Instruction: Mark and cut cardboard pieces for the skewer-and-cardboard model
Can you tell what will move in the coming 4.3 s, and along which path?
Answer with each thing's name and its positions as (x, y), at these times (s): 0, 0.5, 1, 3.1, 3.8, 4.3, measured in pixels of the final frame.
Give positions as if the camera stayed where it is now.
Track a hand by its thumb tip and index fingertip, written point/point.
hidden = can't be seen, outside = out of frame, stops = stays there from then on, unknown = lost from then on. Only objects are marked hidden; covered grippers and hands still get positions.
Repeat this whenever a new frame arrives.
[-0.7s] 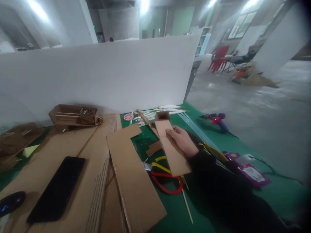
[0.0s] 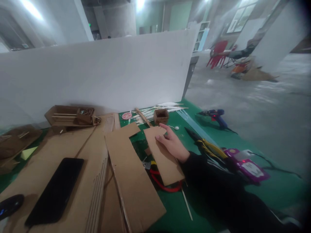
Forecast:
small rectangular cardboard piece: (163, 155) (162, 156) (158, 159) (112, 157) (111, 150) (117, 140)
red and yellow scissors: (156, 173) (156, 173) (156, 173) (152, 165) (177, 158) (147, 148)
right hand: (156, 135)/(158, 125) (154, 136)/(157, 128) (152, 139)/(151, 133) (164, 170)/(157, 163) (189, 159)/(178, 155) (145, 167)/(142, 152)

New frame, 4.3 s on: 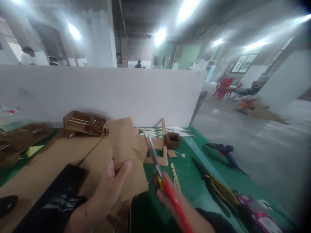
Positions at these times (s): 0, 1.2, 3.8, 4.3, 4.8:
small rectangular cardboard piece: (126, 159) (132, 168) hidden (121, 154) (129, 164)
red and yellow scissors: (160, 176) (152, 201) (147, 202) (159, 193) (154, 203)
right hand: (152, 196)/(147, 176) (143, 202)/(137, 182) (149, 221)/(138, 208) (152, 205)/(151, 183) (145, 211)/(144, 203)

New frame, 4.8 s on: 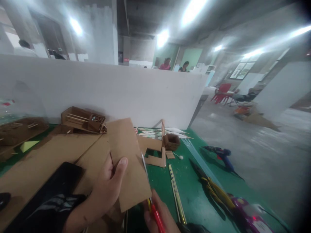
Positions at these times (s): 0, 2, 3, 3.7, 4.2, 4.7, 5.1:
small rectangular cardboard piece: (129, 164) (130, 169) (130, 169) (125, 160) (121, 157) stops
left hand: (125, 155)/(124, 149) (131, 163)/(128, 155) (131, 165)/(129, 158) (123, 157)/(121, 149) (121, 153)/(118, 146) (120, 153)/(117, 145) (118, 151)/(115, 144)

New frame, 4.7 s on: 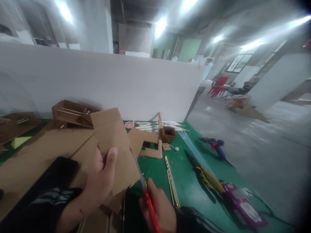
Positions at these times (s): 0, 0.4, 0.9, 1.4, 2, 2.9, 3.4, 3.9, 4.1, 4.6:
small rectangular cardboard piece: (116, 150) (115, 149) (115, 148) (116, 149) (118, 153) (119, 154) (120, 153) (118, 152) (122, 156) (118, 152)
left hand: (115, 145)/(112, 138) (113, 144)/(110, 137) (113, 144)/(110, 137) (115, 145)/(113, 139) (117, 147)/(115, 142) (118, 149)/(116, 142) (119, 148)/(116, 141) (118, 148)/(116, 143) (121, 151)/(119, 145) (118, 147)/(115, 140)
right hand: (141, 198)/(142, 194) (141, 195)/(144, 196) (143, 194)/(145, 196) (140, 200)/(141, 189) (140, 194)/(142, 192) (141, 192)/(143, 192) (139, 197)/(140, 188) (141, 199)/(141, 189) (140, 196)/(140, 190) (141, 191)/(145, 190)

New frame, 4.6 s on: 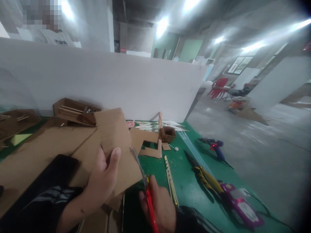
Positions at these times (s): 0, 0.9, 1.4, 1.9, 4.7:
small rectangular cardboard piece: (118, 151) (119, 152) (120, 151) (122, 155) (126, 159)
red and yellow scissors: (147, 188) (147, 189) (147, 189) (148, 188) (152, 193)
left hand: (119, 145)/(116, 138) (119, 146)/(116, 138) (119, 146)/(116, 139) (121, 148)/(117, 139) (122, 152)/(119, 143)
right hand: (141, 190)/(144, 188) (140, 195)/(142, 187) (139, 194)/(140, 188) (140, 190)/(140, 186) (143, 192)/(141, 181)

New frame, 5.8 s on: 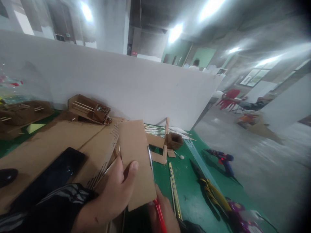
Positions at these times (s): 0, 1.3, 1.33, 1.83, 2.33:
small rectangular cardboard piece: (137, 164) (134, 172) stops
right hand: (147, 194)/(144, 187) (141, 201)/(142, 192) (142, 201)/(142, 192) (140, 196)/(141, 194) unknown

